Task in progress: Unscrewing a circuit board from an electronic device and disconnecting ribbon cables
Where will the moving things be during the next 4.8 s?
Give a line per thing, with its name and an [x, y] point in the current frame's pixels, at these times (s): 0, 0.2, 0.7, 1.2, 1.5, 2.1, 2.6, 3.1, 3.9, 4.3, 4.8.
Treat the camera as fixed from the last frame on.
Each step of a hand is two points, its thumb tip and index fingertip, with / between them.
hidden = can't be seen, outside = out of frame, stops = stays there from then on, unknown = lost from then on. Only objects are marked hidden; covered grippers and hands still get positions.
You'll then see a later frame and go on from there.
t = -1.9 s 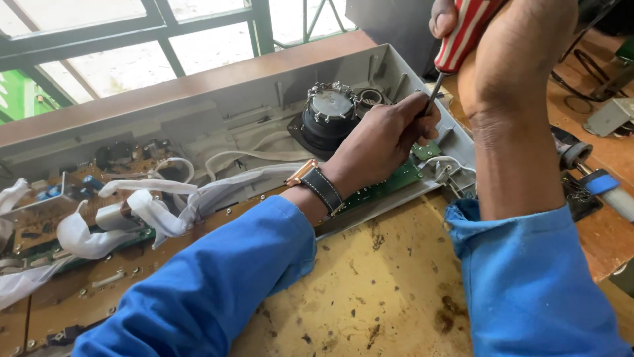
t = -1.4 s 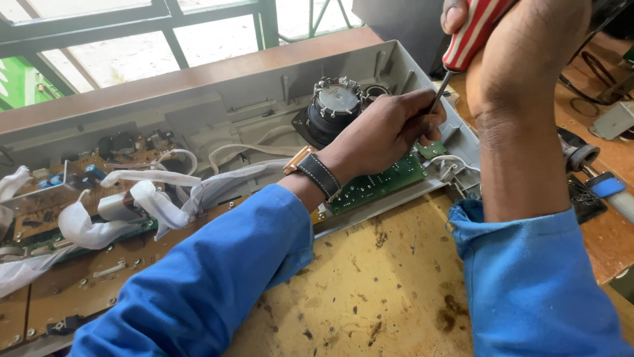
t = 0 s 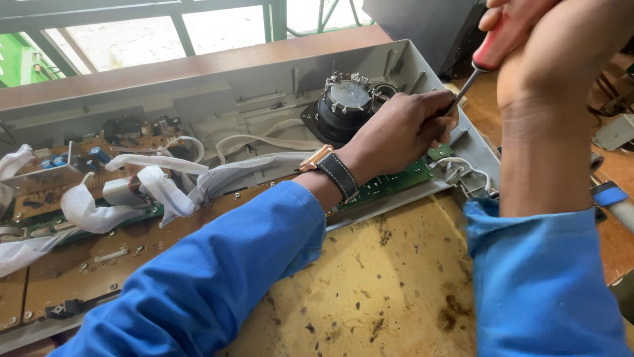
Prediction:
red and white screwdriver: [490, 54] [496, 67] [474, 52] [474, 56] [469, 61] [473, 71] [532, 59] [531, 61] [548, 56] [569, 56] [547, 65]
left hand: [451, 122]/[450, 131] [435, 125]/[461, 124] [464, 114]/[443, 116] [442, 134]/[452, 115] [460, 124]/[442, 116] [451, 135]/[423, 139] [418, 153]/[425, 146] [413, 140]/[427, 133] [421, 164]/[436, 147] [412, 127]/[418, 136] [351, 98]/[369, 94]
right hand: outside/[567, 1] outside/[537, 8] outside/[520, 20] outside/[498, 11] outside/[493, 22] [484, 3]/outside outside/[569, 15] outside/[569, 19] outside/[578, 20] outside/[593, 8] outside/[576, 5]

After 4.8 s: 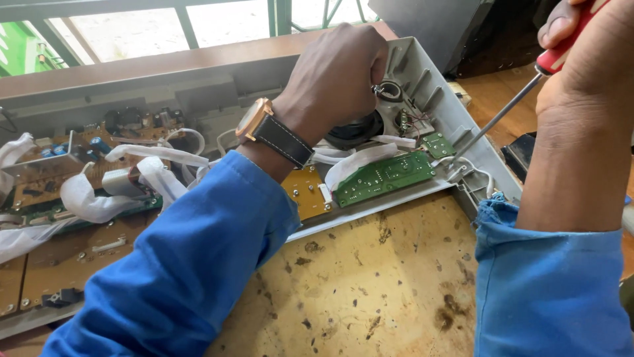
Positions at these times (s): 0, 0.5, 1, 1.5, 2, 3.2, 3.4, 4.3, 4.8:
red and white screwdriver: [551, 60] [526, 65] [523, 66] [521, 82] [508, 77] [514, 73] [525, 80] [527, 74] [511, 85]
left hand: [352, 91]/[370, 87] [345, 93]/[362, 87] [345, 92]/[350, 86] [478, 143]/[482, 143] [465, 142]/[467, 144] [454, 139]/[464, 141] [487, 148]/[465, 137] [458, 150]/[477, 140] [484, 141]/[471, 133]
right hand: outside outside/[550, 6] outside/[549, 6] outside/[581, 9] outside outside [624, 5]/[588, 17] [594, 3]/[565, 19] [599, 8]/[553, 25]

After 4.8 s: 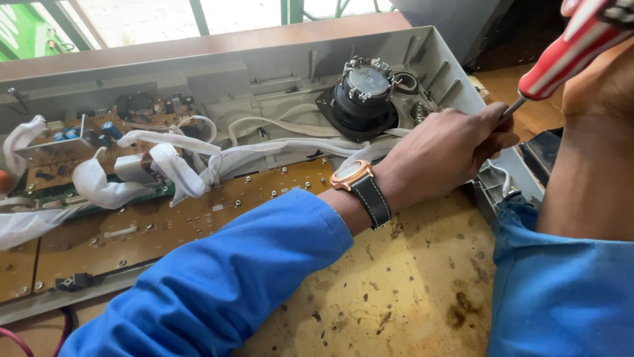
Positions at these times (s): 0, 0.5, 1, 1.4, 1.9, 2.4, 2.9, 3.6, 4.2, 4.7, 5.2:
red and white screwdriver: [541, 81] [550, 61] [541, 58] [564, 61] [594, 58] [563, 62] [566, 62] [567, 58] [526, 67] [521, 66] [501, 74]
left hand: [511, 140]/[497, 131] [512, 134]/[483, 126] [483, 148]/[492, 133] [470, 168]/[475, 144] [421, 68]/[427, 88] [386, 66]/[394, 76] [348, 155]/[352, 171] [336, 184]/[348, 165] [339, 169]/[338, 185] [337, 169]/[341, 188] [340, 187]/[348, 181]
right hand: outside/[588, 19] outside/[574, 7] outside/[569, 8] outside/[592, 10] outside/[629, 13] outside outside/[611, 2] outside/[604, 5] outside/[562, 2] outside/[560, 2] outside/[535, 9]

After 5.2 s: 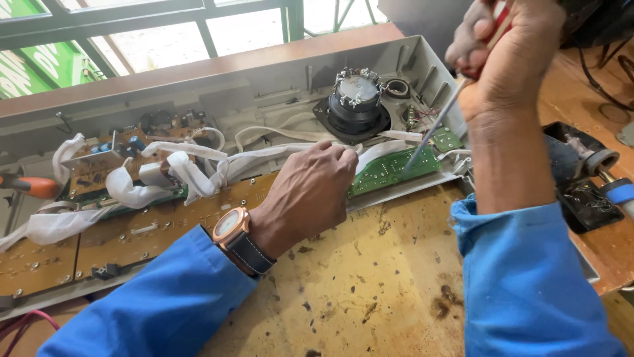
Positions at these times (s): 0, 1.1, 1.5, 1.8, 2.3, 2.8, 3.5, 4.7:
red and white screwdriver: [470, 71] [246, 72] [292, 126] [295, 129] [294, 131] [294, 132] [299, 132] [299, 122]
small green circuit board: [392, 170] [392, 170] [392, 170] [392, 170] [392, 170] [392, 170] [417, 146] [303, 226]
short white ribbon cable: [374, 152] [374, 152] [358, 177] [364, 173] [364, 172] [368, 164] [433, 90] [292, 195]
left hand: [333, 184]/[341, 178] [285, 90]/[274, 126] [294, 139]/[288, 151] [299, 142]/[292, 153] [298, 141]/[291, 157] [295, 137]/[290, 154] [297, 141]/[293, 156] [295, 140]/[300, 136]
right hand: outside/[493, 12] [342, 173]/[333, 162] [337, 189]/[334, 183] [351, 187]/[351, 176] [343, 184]/[344, 187] [346, 179]/[344, 177] [449, 58]/[455, 56] [276, 208]/[273, 193]

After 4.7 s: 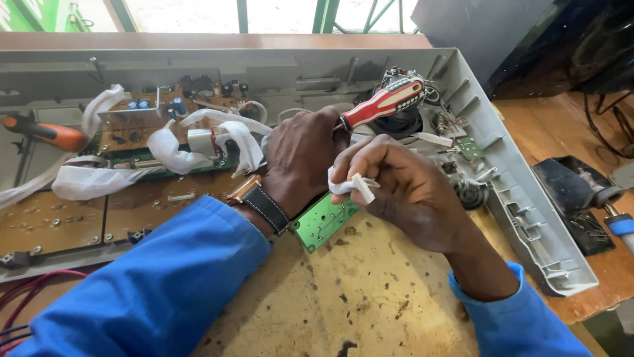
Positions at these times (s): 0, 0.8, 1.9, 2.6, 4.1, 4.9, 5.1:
red and white screwdriver: [359, 115] [400, 126] [473, 140] [442, 143] stops
small green circuit board: [329, 217] [338, 201] [359, 180] [249, 272] [288, 254] [272, 285] [272, 291]
short white ribbon cable: [342, 185] hidden hidden [279, 291] [276, 232] [261, 257] [259, 261]
left hand: [341, 132]/[342, 128] [371, 123]/[362, 135] [353, 210]/[346, 161] [257, 255]/[287, 262] [282, 294]/[284, 229] [225, 276]/[218, 286] [218, 272]/[187, 288]
right hand: [355, 196]/[349, 182] [464, 97]/[454, 98] [474, 150]/[499, 167] [300, 218]/[304, 192] [321, 273]/[297, 238] [326, 269]/[298, 247] [327, 273]/[295, 247]

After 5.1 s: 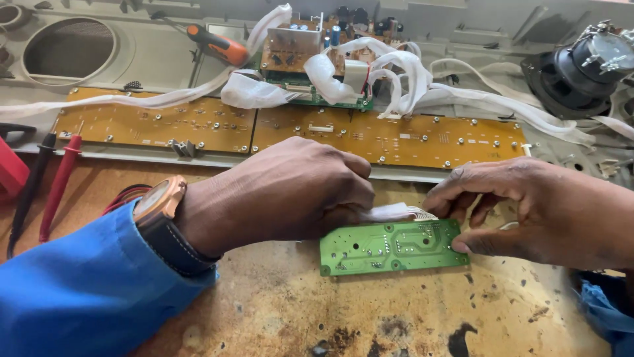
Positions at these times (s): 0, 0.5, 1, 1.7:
small green circuit board: [393, 247] [389, 256] [379, 248] [382, 248]
short white ribbon cable: [392, 212] [394, 212] [407, 211] [401, 217]
left hand: [359, 210]/[329, 217] [347, 206]/[362, 206] [398, 208]/[397, 200] [386, 216]/[374, 197]
right hand: [457, 247]/[422, 211] [454, 253]/[419, 213] [440, 245]/[416, 211] [443, 241]/[417, 217]

